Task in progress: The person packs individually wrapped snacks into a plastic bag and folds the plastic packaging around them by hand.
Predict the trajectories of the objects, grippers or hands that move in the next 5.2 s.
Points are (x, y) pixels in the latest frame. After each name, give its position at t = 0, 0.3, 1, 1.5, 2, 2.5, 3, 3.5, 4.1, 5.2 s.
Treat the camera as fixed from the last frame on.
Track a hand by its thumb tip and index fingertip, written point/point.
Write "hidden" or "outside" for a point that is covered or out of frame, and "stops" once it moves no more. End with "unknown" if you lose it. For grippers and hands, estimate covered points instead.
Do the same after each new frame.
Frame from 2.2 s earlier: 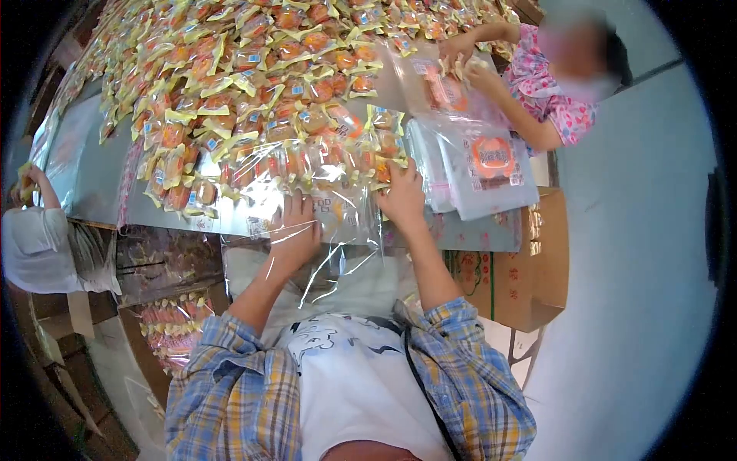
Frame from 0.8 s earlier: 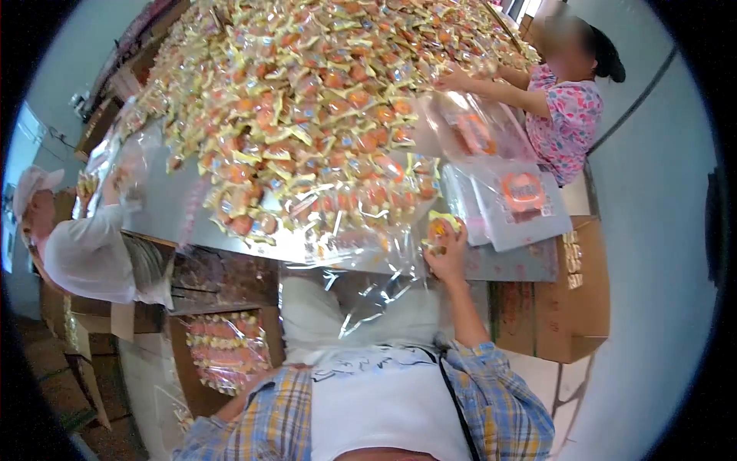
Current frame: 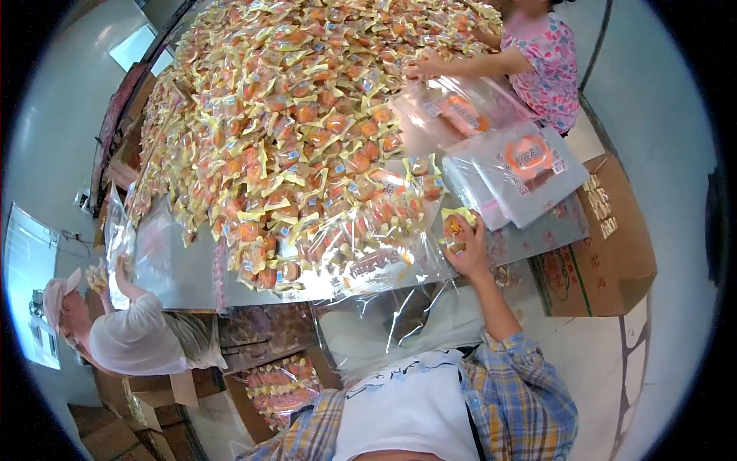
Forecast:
bunch of yellow-wrapped snacks: (457, 229) (457, 229) (457, 229) (466, 232) (455, 260) (387, 308) (371, 314) (373, 331) (371, 336) (369, 326)
left hand: (372, 376)/(373, 372) (372, 379)/(371, 375) (370, 387)/(370, 384) (364, 386)/(364, 384) (347, 331)/(337, 318) (386, 341)/(364, 312) (373, 326)/(347, 301) (388, 347)/(352, 312) (377, 359)/(348, 313) (377, 346)/(359, 317)
right hand: (448, 248)/(459, 216) (450, 247)/(458, 215) (447, 247)/(457, 214) (454, 243)/(467, 215) (439, 271)/(466, 232) (388, 316)/(394, 278) (377, 326)/(376, 290) (384, 351)/(372, 309) (406, 345)/(389, 313) (391, 338)/(383, 313)

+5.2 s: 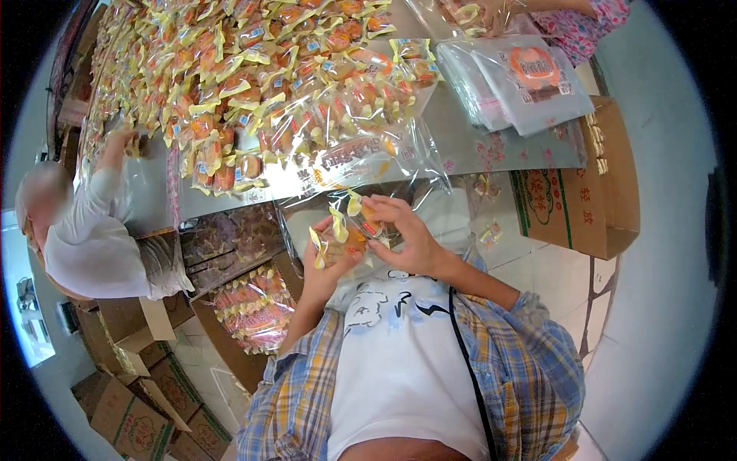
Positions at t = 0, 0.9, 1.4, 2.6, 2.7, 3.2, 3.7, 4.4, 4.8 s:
bunch of yellow-wrapped snacks: (348, 229) (354, 231) (394, 236) (311, 183) (305, 181) (301, 182) (304, 177) stops
left hand: (357, 255)/(334, 218) (361, 254)/(355, 235) (349, 270)/(345, 239) (319, 215)/(314, 198) (323, 221)/(314, 202) (325, 249)/(278, 215) (326, 260)/(306, 261) (331, 205)/(310, 191) (327, 195)/(314, 172)
right hand: (375, 245)/(367, 214) (360, 268)/(346, 238) (393, 269)/(388, 249) (308, 207)/(310, 177) (302, 202)/(303, 175) (305, 215)/(301, 166) (321, 195)/(310, 163) (332, 186)/(320, 160) (331, 181)/(321, 160)

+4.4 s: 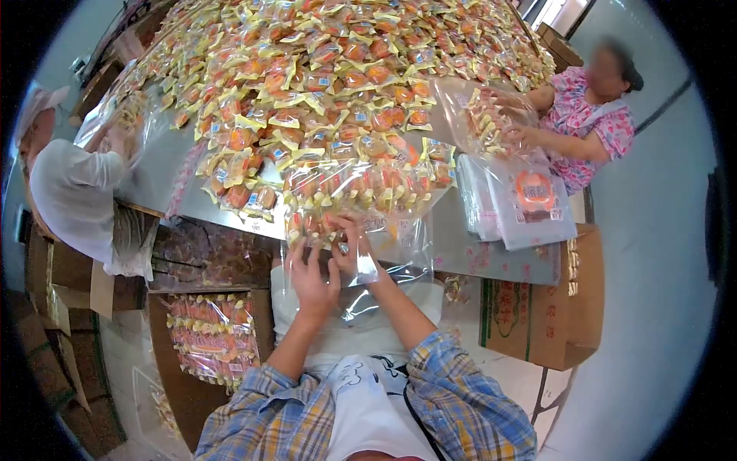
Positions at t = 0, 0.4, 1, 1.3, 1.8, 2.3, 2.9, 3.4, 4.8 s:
bunch of yellow-wrapped snacks: (439, 163) (439, 163) (439, 163) (439, 163) (439, 163) (439, 163) (435, 157) (433, 155) (452, 247)
left hand: (329, 262)/(317, 242) (328, 252)/(326, 228) (328, 245)/(329, 224) (328, 248)/(327, 221) (327, 243)/(324, 221) (334, 241)/(333, 222) (335, 240)/(333, 224) (337, 243)/(334, 223) (333, 236)/(334, 221)
right hand: (333, 246)/(333, 219) (335, 242)/(334, 219) (332, 238)/(331, 221) (334, 233)/(336, 219) (338, 229)/(338, 213) (372, 309)/(369, 300) (434, 188)/(436, 158) (436, 161)/(438, 137) (467, 243)/(469, 237)

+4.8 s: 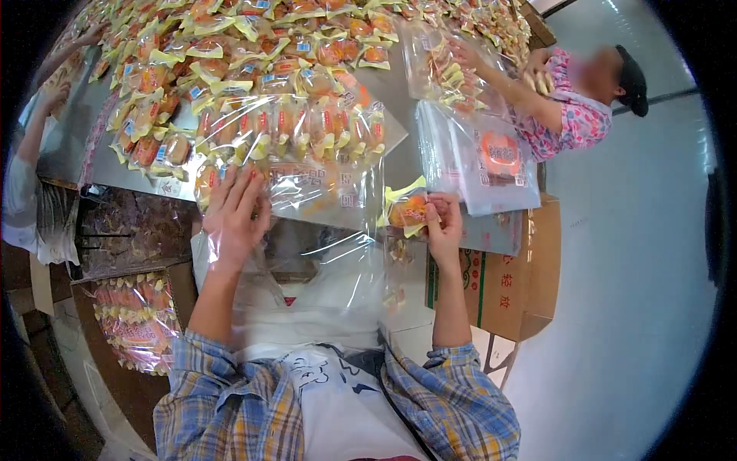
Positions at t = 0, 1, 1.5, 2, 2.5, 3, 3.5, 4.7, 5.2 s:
bunch of yellow-wrapped snacks: (408, 209) (411, 204) (408, 200) (421, 201) (282, 299) (299, 198) (291, 181) (286, 187) (279, 185)
left hand: (257, 195)/(258, 175) (257, 197)/(258, 176) (257, 195)/(257, 174) (259, 197)/(256, 176) (256, 206)/(255, 179) (254, 204)/(250, 178) (269, 207)/(268, 180) (297, 200)/(285, 167) (297, 200)/(286, 168)
right hand: (427, 206)/(428, 198) (408, 216)/(415, 208) (392, 213)/(413, 187) (406, 209)/(439, 184) (283, 321)/(293, 273) (282, 206)/(323, 175) (290, 191)/(319, 161) (301, 225)/(309, 177) (341, 88)/(357, 55)

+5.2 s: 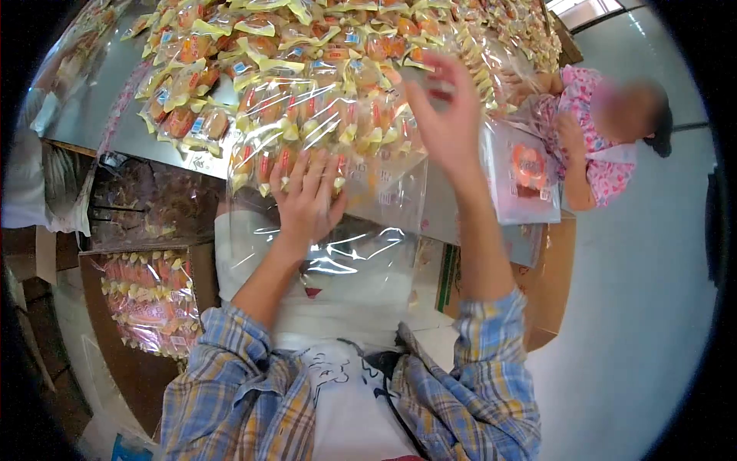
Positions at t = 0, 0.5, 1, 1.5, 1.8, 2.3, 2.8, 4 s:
clear printed plastic bag: (328, 184) (315, 178) (327, 191) (335, 196) (330, 198) (331, 200) (332, 186) (335, 182)
handful of yellow-wrapped snacks: (371, 71) (337, 66) (472, 114) (467, 201) (495, 216) (469, 199) (445, 168) (439, 183)
right hand: (407, 84)/(426, 55) (324, 82)/(336, 39) (463, 119)/(475, 105) (485, 184)/(460, 191) (496, 210)/(493, 216) (469, 214)/(496, 198) (445, 196)/(484, 155) (437, 225)/(436, 175)

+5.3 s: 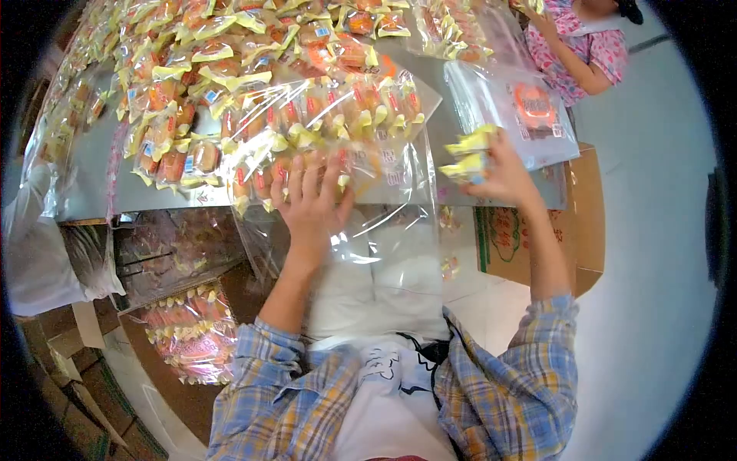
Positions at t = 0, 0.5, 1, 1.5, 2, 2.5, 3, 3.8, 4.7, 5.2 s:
clear printed plastic bag: (336, 175) (339, 176) (333, 178) (343, 171) (348, 167) (349, 168) (352, 166) (360, 166) (358, 161) (351, 174)
handful of yellow-wrapped snacks: (470, 157) (356, 315) (370, 208) (381, 163) (387, 163) (388, 160) (387, 157) (393, 165) (395, 152) (388, 151)
left hand: (345, 184)/(335, 155) (347, 187)/(332, 159) (334, 194)/(328, 161) (351, 194)/(330, 161) (338, 191)/(328, 155) (342, 191)/(331, 165) (349, 191)/(350, 164) (371, 186)/(364, 147) (380, 176)/(388, 155) (378, 208)/(384, 191)
right hand: (471, 187)/(476, 137) (370, 367)/(343, 293) (357, 257)/(381, 183) (356, 178)/(412, 153) (347, 190)/(404, 136) (360, 176)/(398, 140) (364, 178)/(379, 138) (389, 187)/(404, 152) (409, 176)/(424, 142) (393, 184)/(413, 148)

